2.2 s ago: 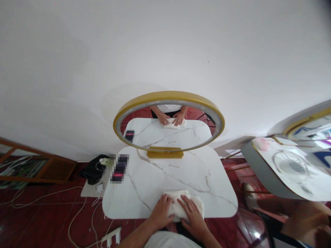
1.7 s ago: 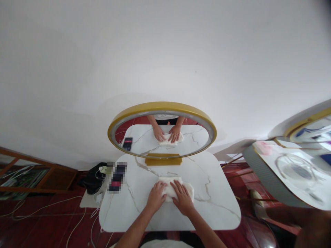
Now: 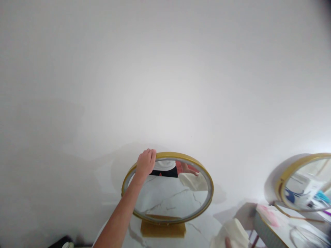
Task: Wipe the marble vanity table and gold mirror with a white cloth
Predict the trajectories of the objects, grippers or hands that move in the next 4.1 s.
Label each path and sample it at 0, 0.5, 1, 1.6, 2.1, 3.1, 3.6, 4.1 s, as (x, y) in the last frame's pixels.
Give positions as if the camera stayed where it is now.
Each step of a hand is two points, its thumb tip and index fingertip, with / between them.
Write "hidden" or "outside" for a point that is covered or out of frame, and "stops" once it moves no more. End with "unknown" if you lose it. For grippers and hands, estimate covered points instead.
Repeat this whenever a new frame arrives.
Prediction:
white cloth: (190, 211) (195, 167) (184, 164) (197, 168) (183, 165) (197, 170) (182, 167) (183, 166)
left hand: (156, 152)/(156, 156) (153, 153)/(153, 158) (154, 154)/(154, 159) (153, 153)/(154, 158) (154, 155)/(155, 158) (153, 154)/(154, 158) (153, 154)/(154, 159) (127, 172)/(134, 170)

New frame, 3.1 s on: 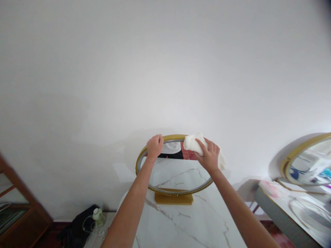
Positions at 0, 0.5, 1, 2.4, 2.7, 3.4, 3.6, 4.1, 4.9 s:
white cloth: (204, 149) (189, 146) (190, 145) (163, 165) (162, 160) (163, 172) (161, 166) (171, 188) (184, 198)
left hand: (161, 136)/(162, 140) (161, 136)/(162, 141) (139, 153)/(144, 152) (136, 159)/(141, 157) (136, 159)/(140, 157) (136, 159)/(141, 159) (136, 160)/(141, 159) (135, 160)/(141, 159) (140, 185)/(143, 181)
right hand: (195, 150)/(197, 140) (175, 149)/(174, 137) (177, 150)/(175, 137) (153, 169)/(144, 165) (150, 163)/(141, 159) (149, 181)/(142, 178) (147, 173)/(139, 169) (157, 191)/(151, 187) (169, 196)/(163, 192)

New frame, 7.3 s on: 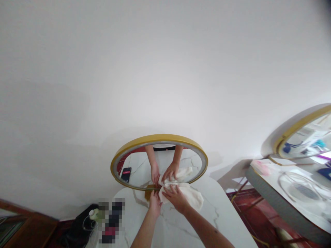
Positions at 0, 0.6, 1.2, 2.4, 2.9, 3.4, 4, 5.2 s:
white cloth: (182, 195) (180, 194) (192, 199) (205, 166) (204, 166) (201, 160) (203, 168) (206, 176)
left hand: (154, 190)/(160, 188) (153, 191)/(159, 188) (153, 190)/(159, 188) (189, 159)/(197, 146) (190, 153)/(197, 141) stops
right hand: (169, 196)/(163, 192) (167, 197)/(160, 192) (179, 197)/(171, 194) (204, 168)/(209, 158) (205, 162)/(208, 150) (196, 158)/(202, 144) (201, 161)/(207, 150) (206, 168)/(210, 158)

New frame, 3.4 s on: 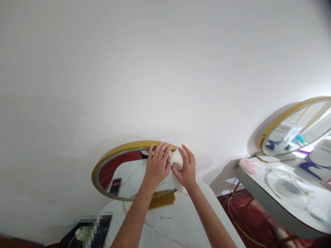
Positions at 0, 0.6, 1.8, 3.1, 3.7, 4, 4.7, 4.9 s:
white cloth: (179, 165) (183, 173) (189, 181) (187, 191) (186, 193) (184, 199) (177, 209) (167, 219)
left hand: (168, 159)/(172, 147) (168, 158)/(173, 147) (168, 158)/(172, 147) (169, 195)/(170, 194) (169, 195)/(170, 193) (167, 196)/(167, 195) (151, 200)/(150, 199) (150, 201)/(149, 200)
right hand: (175, 163)/(180, 149) (183, 166)/(187, 154) (189, 172)/(192, 162) (188, 179)/(195, 173) (189, 181)/(195, 177) (185, 184)/(191, 180) (179, 190)/(184, 191) (170, 196)/(174, 196)

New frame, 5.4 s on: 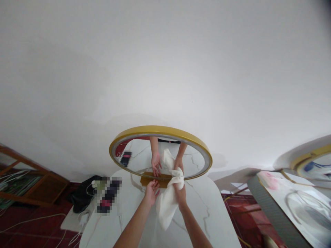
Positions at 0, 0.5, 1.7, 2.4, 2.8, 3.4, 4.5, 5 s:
white cloth: (169, 200) (163, 222) (156, 221) (157, 243) (157, 219) (157, 233) (160, 229) (172, 220)
left hand: (154, 182)/(156, 179) (150, 215)/(150, 208) (146, 233)/(150, 225) outside (147, 231)/(152, 221) outside/(150, 239) (149, 246)/(155, 232) (163, 234)/(168, 223)
right hand: (176, 182)/(178, 181) (156, 234)/(153, 205) (168, 239)/(158, 222) outside/(161, 244) (169, 236)/(159, 217) outside/(159, 234) outside/(164, 230) (181, 235)/(175, 219)

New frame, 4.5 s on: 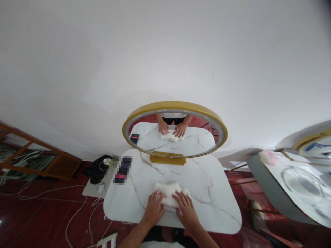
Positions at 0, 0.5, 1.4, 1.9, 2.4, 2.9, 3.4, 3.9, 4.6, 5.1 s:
white cloth: (170, 195) (180, 188) (200, 216) (203, 174) (205, 159) (215, 180) (206, 213) (156, 206) (143, 184) (141, 168)
left hand: (162, 206)/(166, 197) (174, 198)/(178, 190) (192, 236)/(197, 222) (195, 181)/(200, 175) (197, 163)/(202, 156) (208, 190)/(214, 181) (196, 229)/(203, 216) (144, 223)/(151, 209) (138, 178)/(144, 175) (138, 172)/(143, 165)
right hand: (180, 209)/(174, 195) (188, 199)/(183, 187) (209, 236)/(202, 218) (209, 184)/(204, 174) (209, 163)/(206, 156) (222, 191)/(219, 181) (213, 230)/(209, 215) (164, 219)/(159, 204) (144, 206)/(143, 190) (140, 191)/(138, 177)

